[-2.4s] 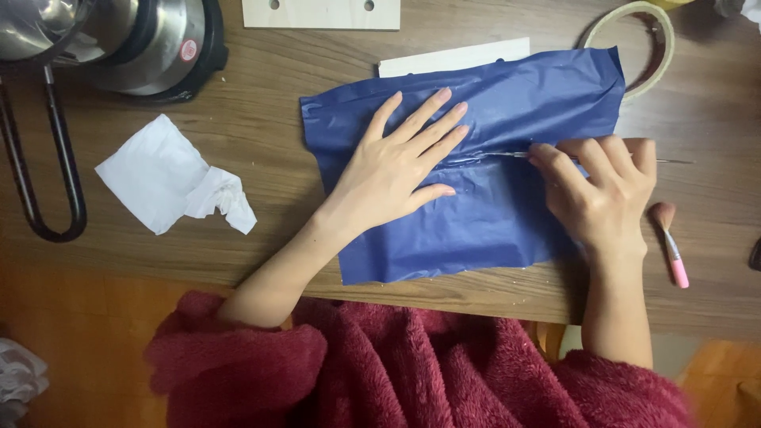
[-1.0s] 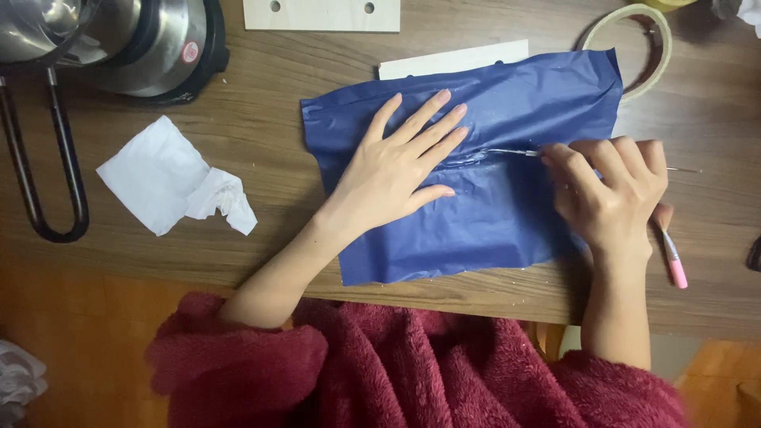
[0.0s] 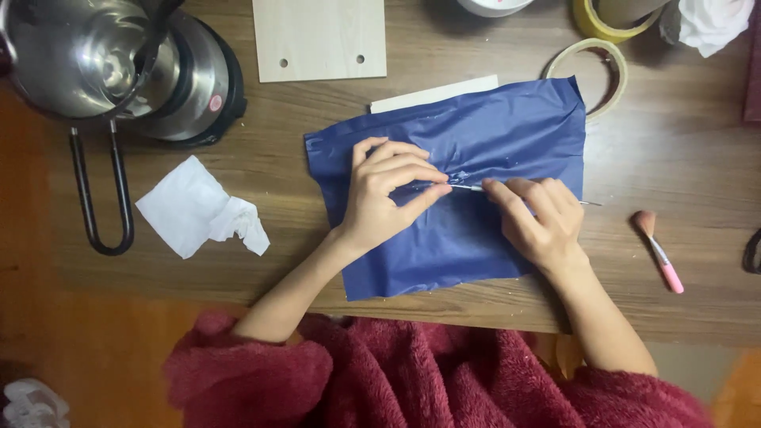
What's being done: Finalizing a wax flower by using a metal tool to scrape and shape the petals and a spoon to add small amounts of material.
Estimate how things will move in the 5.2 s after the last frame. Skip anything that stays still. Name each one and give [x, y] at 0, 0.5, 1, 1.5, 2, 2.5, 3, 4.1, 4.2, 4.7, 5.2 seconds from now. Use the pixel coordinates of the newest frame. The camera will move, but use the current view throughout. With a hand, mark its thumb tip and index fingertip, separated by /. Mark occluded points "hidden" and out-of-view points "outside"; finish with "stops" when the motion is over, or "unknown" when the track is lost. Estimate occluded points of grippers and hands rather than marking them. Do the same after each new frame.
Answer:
thin metal sculpting tool: [518, 194] [520, 195] [517, 197] [515, 198] [522, 199] [528, 197] [522, 196] [524, 198] [523, 197] [544, 178] [530, 178]
left hand: [448, 188]/[446, 184] [447, 185]/[447, 183] [447, 185]/[446, 187] [448, 184]/[447, 186] [448, 181]/[452, 184] [454, 193]/[457, 194] [452, 194]/[456, 197] [448, 191]/[453, 192] [446, 190]/[452, 192] [327, 210]/[327, 217] [2, 50]/[1, 52]
right hand: [504, 188]/[490, 185] [509, 185]/[493, 183] [507, 187]/[493, 186] [513, 192]/[496, 186] [519, 188]/[501, 186] [520, 187]/[506, 191] [516, 190]/[503, 191] [519, 190]/[503, 189] [519, 191]/[503, 191] [516, 168]/[516, 175] [502, 169]/[506, 179]

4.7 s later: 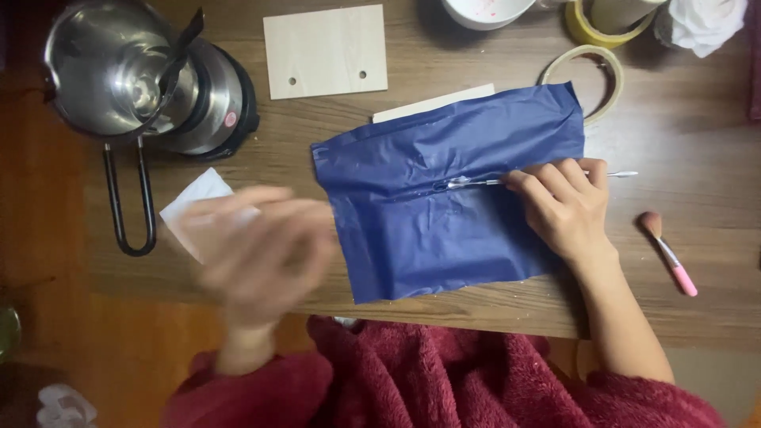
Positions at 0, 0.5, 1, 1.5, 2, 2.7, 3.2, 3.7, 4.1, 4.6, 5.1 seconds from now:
thin metal sculpting tool: [537, 180] [525, 180] [525, 178] [525, 177] [523, 176] [518, 173] [519, 173] [522, 175] [516, 183] [521, 181] [521, 177]
left hand: [324, 211]/[325, 217] [52, 80]/[51, 82] [39, 77]/[48, 53] [239, 122]/[206, 156] [393, 157]/[406, 156] [430, 191]/[436, 178] [431, 196]/[436, 179] [430, 198]/[435, 180] [431, 193]/[435, 172] [421, 182]/[427, 172] [429, 195]/[437, 175]
right hand: [510, 171]/[511, 178] [497, 173]/[502, 182] [495, 172]/[503, 181] [501, 169]/[499, 181] [505, 168]/[499, 179] [497, 171]/[497, 175] [497, 172]/[498, 175] [500, 173]/[499, 177] [506, 179]/[503, 181] [501, 181]/[501, 178] [492, 174]/[495, 176]

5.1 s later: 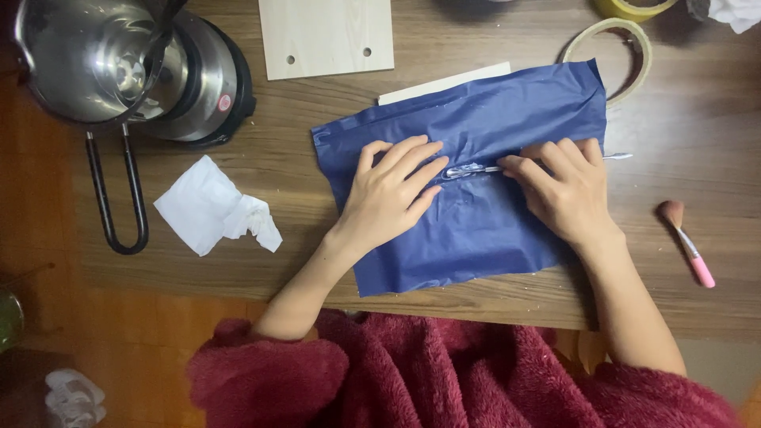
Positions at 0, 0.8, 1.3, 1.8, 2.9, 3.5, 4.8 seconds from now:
thin metal sculpting tool: [537, 165] [534, 164] [535, 163] [537, 163] [547, 153] [555, 153] [560, 189]
left hand: [439, 184]/[447, 163] [438, 185]/[447, 165] [439, 186]/[447, 165] [439, 186]/[447, 166] [438, 183]/[444, 167] [439, 182]/[445, 166] [478, 196]/[476, 189]
right hand: [506, 162]/[509, 163] [501, 160]/[506, 163] [509, 157]/[505, 163] [522, 156]/[503, 163] [535, 143]/[514, 155] [549, 141]/[523, 154] [522, 185]/[516, 184]

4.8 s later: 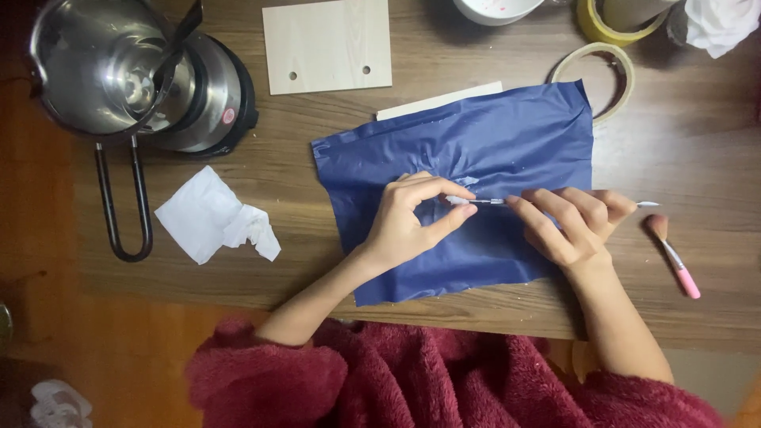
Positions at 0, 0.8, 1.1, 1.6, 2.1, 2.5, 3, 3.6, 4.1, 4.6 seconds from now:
left hand: [473, 208]/[472, 201] [480, 215]/[473, 191] [475, 205]/[472, 200] [476, 208]/[468, 202] [474, 214]/[470, 201] [472, 210]/[467, 209] [474, 218]/[467, 214] [473, 214]/[477, 200] [470, 216]/[475, 197] [472, 225]/[473, 197]
right hand: [514, 199]/[509, 197] [529, 207]/[515, 200] [516, 203]/[511, 202] [522, 203]/[514, 202] [529, 206]/[518, 203] [522, 210]/[514, 206] [519, 208]/[512, 208] [531, 211]/[509, 203] [532, 208]/[515, 204] [532, 214]/[517, 206]

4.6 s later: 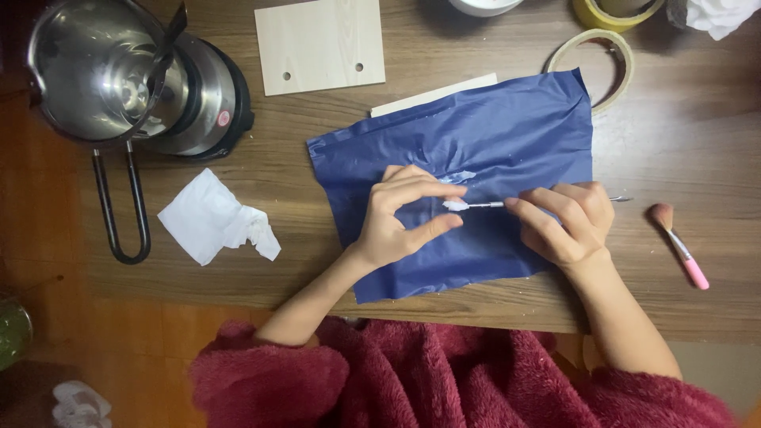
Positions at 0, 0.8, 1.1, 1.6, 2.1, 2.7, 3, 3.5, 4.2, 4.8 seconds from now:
thin metal sculpting tool: [536, 203] [537, 202] [532, 207] [527, 205] [521, 208] [541, 188] [552, 176] [563, 169] [531, 171] [244, 82]
steel melting pot with black handle and spoon: [99, 74] [99, 74] [99, 74] [99, 74] [99, 74] [99, 74] [99, 74] [99, 74] [76, 86] [112, 98]
left hand: [463, 219]/[463, 191] [464, 214]/[468, 185] [461, 207]/[465, 197] [445, 198]/[449, 195] [441, 200]/[446, 206] [415, 166]/[426, 173] [398, 170]/[409, 175] [18, 86]/[53, 85] [53, 201]/[132, 209] [195, 222]/[216, 225]
right hand: [527, 207]/[512, 199] [525, 209]/[504, 200] [521, 217]/[499, 201] [513, 220]/[496, 201] [507, 215]/[489, 203] [531, 189]/[513, 178] [543, 175]/[528, 170] [553, 161]/[536, 164] [524, 168]/[523, 168] [248, 66]/[236, 79]

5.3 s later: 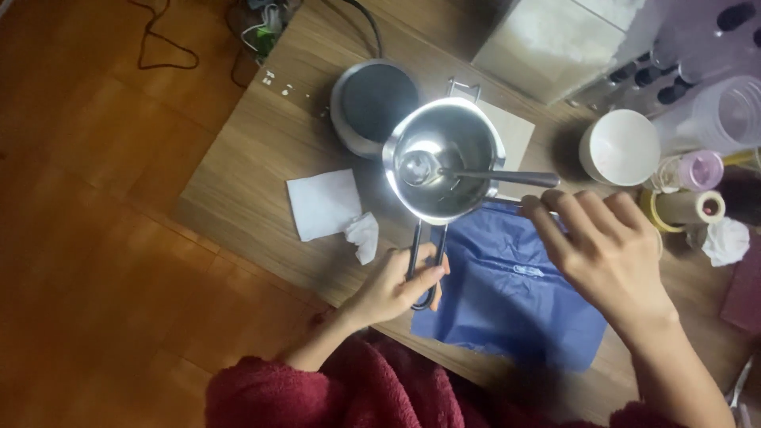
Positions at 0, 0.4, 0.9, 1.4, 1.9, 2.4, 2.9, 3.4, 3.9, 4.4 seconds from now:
thin metal sculpting tool: [529, 206] [546, 215] [549, 221] [540, 223] [591, 241] [618, 280] [598, 279] [582, 285] [593, 288] [599, 292]
steel melting pot with black handle and spoon: [444, 160] [469, 177] [480, 183] [473, 182] [452, 162] [403, 107] [397, 102] stops
left hand: [446, 271]/[446, 279] [465, 283]/[465, 293] [472, 287]/[470, 295] [465, 286]/[463, 294] [441, 277]/[441, 290] [394, 211]/[396, 222] [379, 200]/[389, 199] [435, 260]/[442, 260] [541, 231]/[554, 231] [543, 235]/[557, 240]
right hand: [535, 197]/[534, 204] [556, 206]/[543, 217] [559, 214]/[544, 224] [538, 220]/[539, 220] [603, 239]/[598, 247] [624, 278]/[613, 273] [599, 272]/[595, 269] [582, 284]/[578, 281] [599, 289]/[596, 287] [609, 293]/[605, 293]

